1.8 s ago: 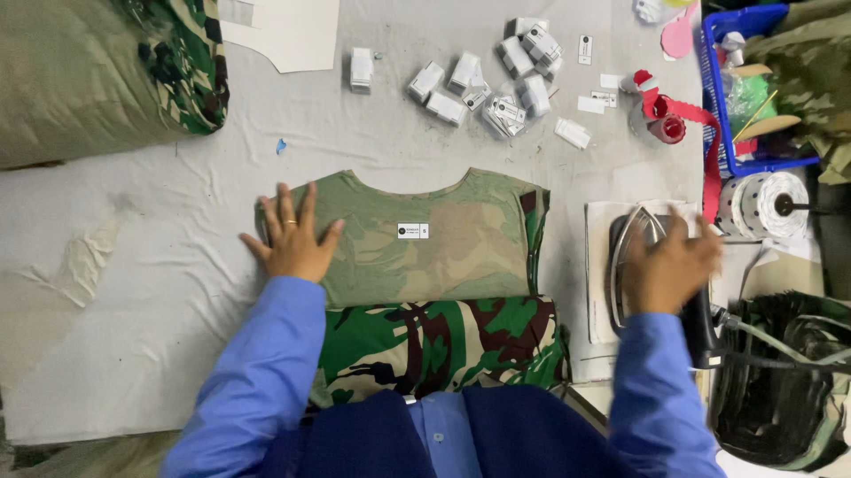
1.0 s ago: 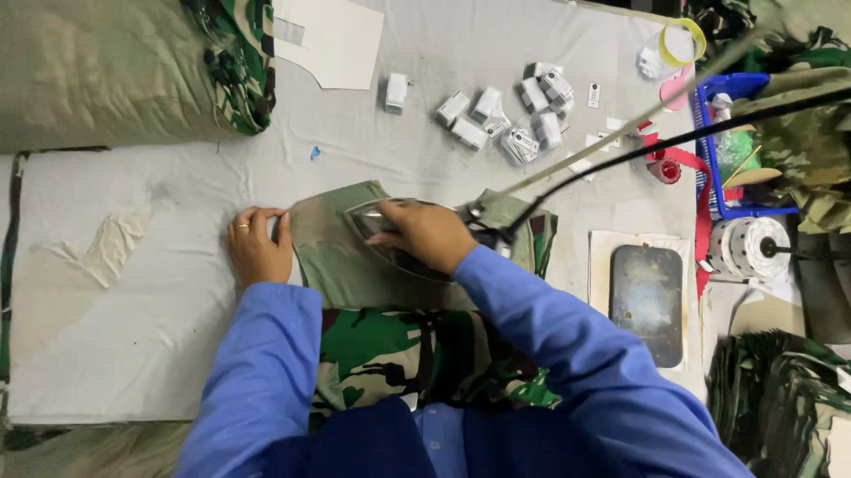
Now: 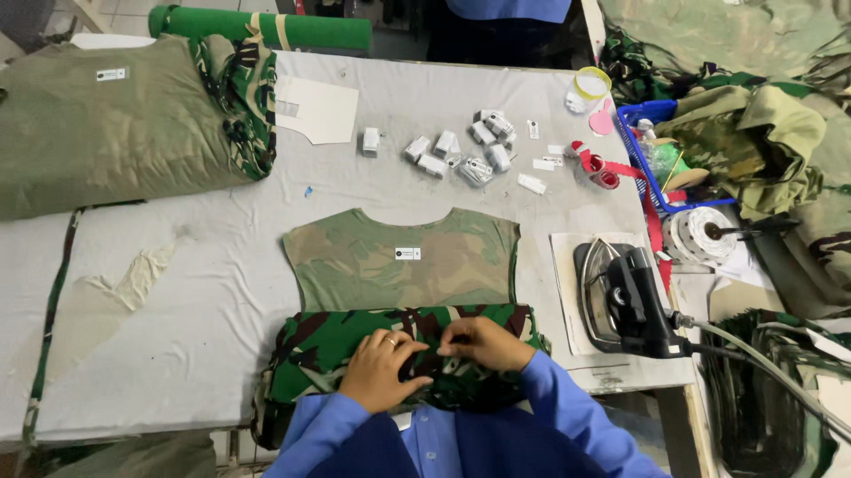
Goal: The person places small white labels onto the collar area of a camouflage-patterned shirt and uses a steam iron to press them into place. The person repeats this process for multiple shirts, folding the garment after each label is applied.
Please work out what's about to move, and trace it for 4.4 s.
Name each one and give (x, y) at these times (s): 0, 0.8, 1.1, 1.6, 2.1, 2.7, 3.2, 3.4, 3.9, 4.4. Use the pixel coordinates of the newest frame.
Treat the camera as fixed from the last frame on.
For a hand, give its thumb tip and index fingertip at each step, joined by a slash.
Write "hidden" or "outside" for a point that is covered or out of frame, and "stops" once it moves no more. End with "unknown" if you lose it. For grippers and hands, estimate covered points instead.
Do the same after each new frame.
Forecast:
camouflage shirt panel: (412, 352) (417, 339) (419, 334) (404, 308) (405, 268) stops
left hand: (430, 381)/(424, 347) (407, 364)/(417, 359) (423, 361)/(427, 347) (329, 301)/(322, 297) (338, 224)/(326, 223) (382, 250)/(373, 218) (378, 248)/(365, 214) stops
right hand: (440, 353)/(443, 353) (455, 365)/(450, 362) (465, 350)/(464, 346) (500, 303)/(503, 292) (476, 215)/(478, 210) (486, 211)/(499, 192) (478, 176)/(485, 167) (479, 172)/(482, 173) (481, 183)/(480, 170) (480, 177)/(480, 161)

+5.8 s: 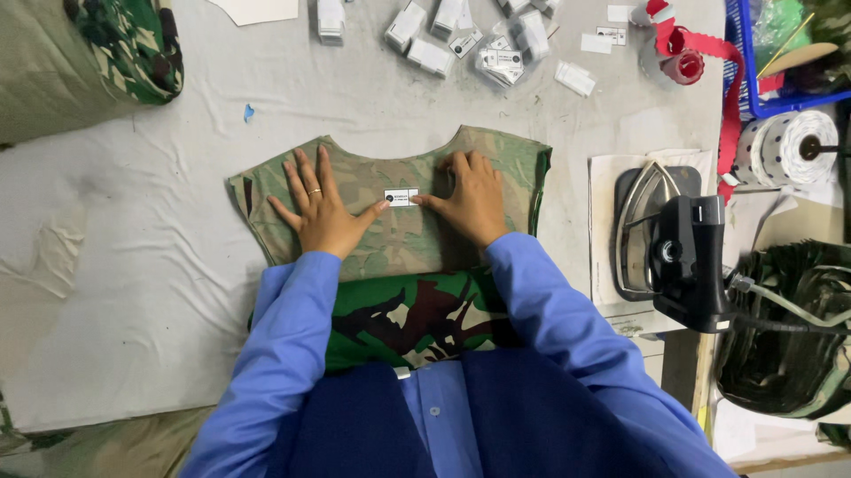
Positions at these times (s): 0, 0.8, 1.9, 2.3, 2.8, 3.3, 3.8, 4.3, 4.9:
black steam iron: (675, 250) (656, 237) (675, 249) (688, 246) stops
camouflage shirt panel: (415, 316) (415, 316) (415, 316) (411, 324) (408, 324) (405, 323) (395, 216) stops
left hand: (384, 208)/(320, 151) (258, 184)/(228, 161) (258, 200)/(239, 175) (432, 371)/(421, 347) (419, 347)/(418, 341) (316, 340)/(329, 319) (295, 173)/(289, 168) (303, 162)/(277, 138) (372, 224)/(351, 177)
right hand: (417, 205)/(445, 172) (669, 198)/(698, 190) (693, 207)/(731, 196) (437, 342)/(441, 340) (439, 369)/(430, 344) (471, 349)/(476, 329) (483, 154)/(497, 149) (486, 152)/(494, 144) (504, 57)/(501, 46)

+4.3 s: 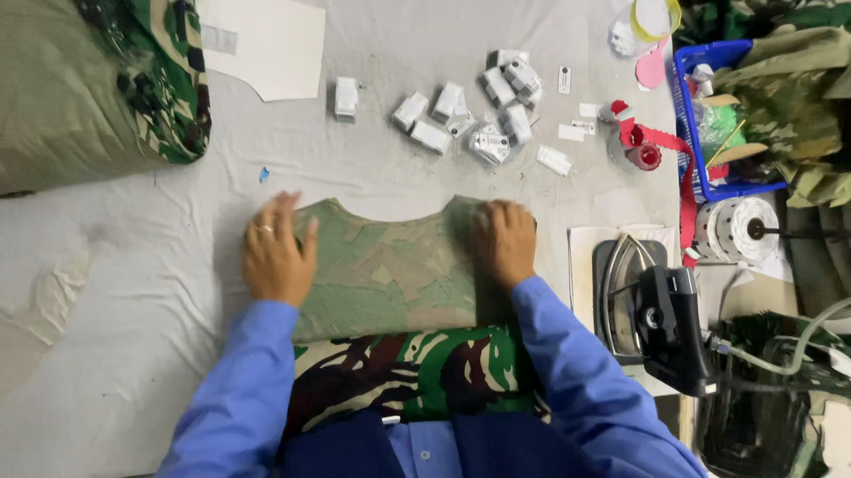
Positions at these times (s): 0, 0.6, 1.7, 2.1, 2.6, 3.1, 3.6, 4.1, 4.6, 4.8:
black steam iron: (661, 312) (661, 312) (661, 312) (661, 312) (661, 312) (661, 312) (661, 312) (661, 312) (569, 275) (393, 259)
small white label: hidden hidden (406, 256) (397, 261) (419, 279) (400, 255) stops
small bunch of white labels: hidden (489, 133) (417, 271) (501, 136) (489, 141) stops
left hand: (313, 219)/(293, 197) (371, 278)/(355, 233) (400, 242)/(406, 252) (399, 263)/(404, 254) (411, 284)/(403, 282) (380, 264)/(326, 220) (382, 262)/(326, 217) (356, 253)/(320, 220) (263, 242)/(239, 242) (260, 245)/(239, 247)
right hand: (478, 217)/(485, 211) (494, 138)/(492, 129) (415, 267)/(425, 261) (502, 131)/(517, 133) (419, 281)/(420, 268) (414, 256)/(440, 241) (414, 257)/(439, 242) (551, 250)/(578, 234) (548, 263)/(564, 238) (364, 278)/(363, 241)

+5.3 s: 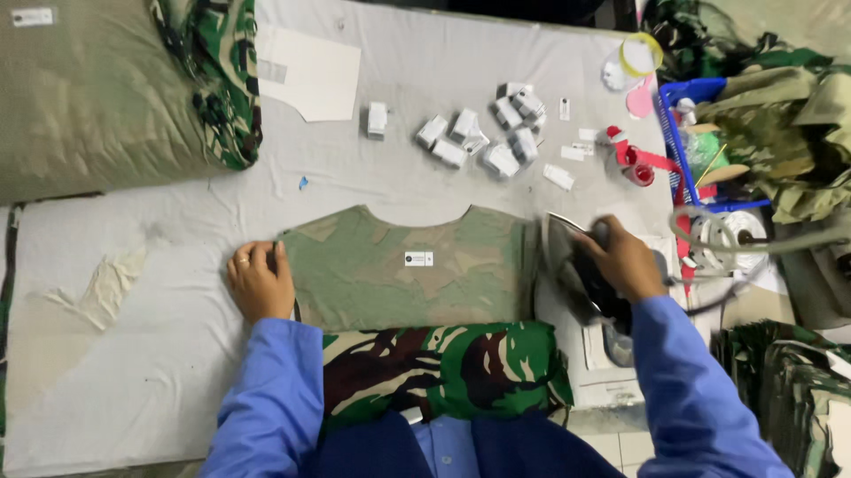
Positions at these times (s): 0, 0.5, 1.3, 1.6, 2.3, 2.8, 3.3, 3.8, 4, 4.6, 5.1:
black steam iron: (588, 272) (666, 320) stops
camouflage shirt panel: (432, 372) (432, 372) (416, 364) (420, 369) (413, 283) stops
small white label: hidden hidden hidden hidden hidden hidden hidden hidden hidden (509, 154) (434, 231)
small bunch of white labels: (500, 161) (500, 161) (500, 161) (500, 161) (500, 161) (500, 161) (500, 161) (498, 163) (496, 162) (509, 163) (439, 246)
left hand: (282, 245)/(273, 252) (420, 354)/(415, 333) (432, 395)/(424, 393) (448, 412)/(438, 386) (339, 257)/(322, 249) (341, 228)/(325, 226) (396, 264)/(394, 228) (380, 251)/(370, 214) (380, 251)/(370, 215) (380, 251)/(368, 214) (435, 234)/(433, 235)
right hand: (573, 238)/(595, 229) (546, 313)/(563, 287) (452, 402)/(443, 382) (450, 398)/(454, 397) (519, 261)/(524, 248) (501, 219)/(502, 216) (504, 177)/(503, 168) (506, 178)/(504, 164) (505, 176)/(505, 167) (520, 162)/(517, 138) (446, 234)/(446, 219)

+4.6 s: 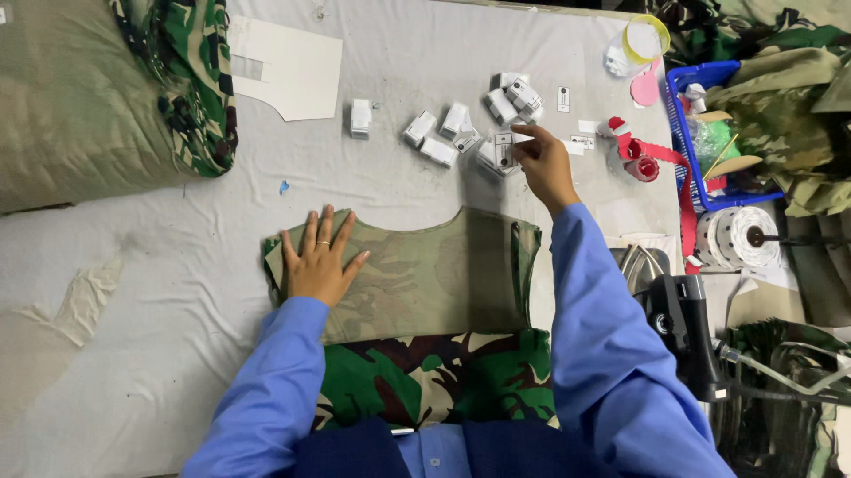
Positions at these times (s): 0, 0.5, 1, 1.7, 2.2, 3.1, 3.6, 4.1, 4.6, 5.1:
black steam iron: (675, 321) (675, 321) (675, 321) (675, 321) (675, 321) (675, 321) (659, 307) (371, 271) (622, 296) (651, 312)
camouflage shirt panel: (432, 380) (432, 380) (432, 380) (432, 380) (432, 380) (432, 380) (432, 380) (432, 380) (432, 380) (413, 375)
small white label: (504, 146) (422, 236) (407, 245) (412, 261) stops
small bunch of white labels: (505, 154) (429, 249) (493, 159) stops
left hand: (366, 255)/(352, 216) (422, 240)/(421, 240) (398, 246)/(401, 240) (395, 268)/(340, 219) (398, 270)/(341, 219) (329, 243)/(297, 214) (287, 245)/(268, 244) (282, 248)/(259, 256) (278, 260)/(259, 253) (420, 396)/(419, 359)
right hand: (516, 155)/(513, 128) (434, 240)/(433, 223) (485, 183)/(497, 162) (425, 260)/(447, 246) (426, 262)/(449, 246) (662, 255)/(693, 257) (674, 274)/(696, 268) (338, 284)/(335, 250) (619, 251)/(644, 243) (424, 439)/(430, 417)

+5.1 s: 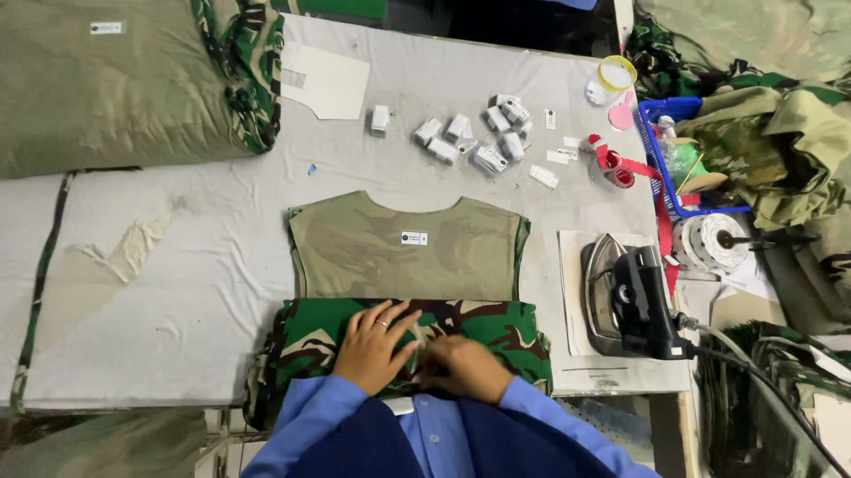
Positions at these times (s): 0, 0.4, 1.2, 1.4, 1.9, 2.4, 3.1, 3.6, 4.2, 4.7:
camouflage shirt panel: (412, 339) (410, 335) (415, 341) (416, 336) (405, 250) (399, 229) stops
camouflage shirt panel: hidden hidden hidden hidden (434, 288) (430, 281) (429, 274) (425, 278) (426, 337) (426, 337)
left hand: (417, 343)/(419, 312) (413, 359)/(420, 353) (380, 347)/(373, 353) (381, 332)/(386, 326) (331, 233)/(337, 222) (336, 211)/(338, 204) (336, 208)/(301, 181) (325, 255)/(346, 243) (409, 271)/(414, 260) (481, 258)/(483, 224)
right hand: (419, 385)/(425, 366) (435, 362)/(434, 354) (452, 336)/(456, 340) (439, 353)/(459, 334) (506, 237)/(505, 226) (496, 216)/(497, 214) (447, 225)/(445, 218) (520, 269)/(514, 256) (483, 239)/(495, 219) (500, 241)/(507, 231)

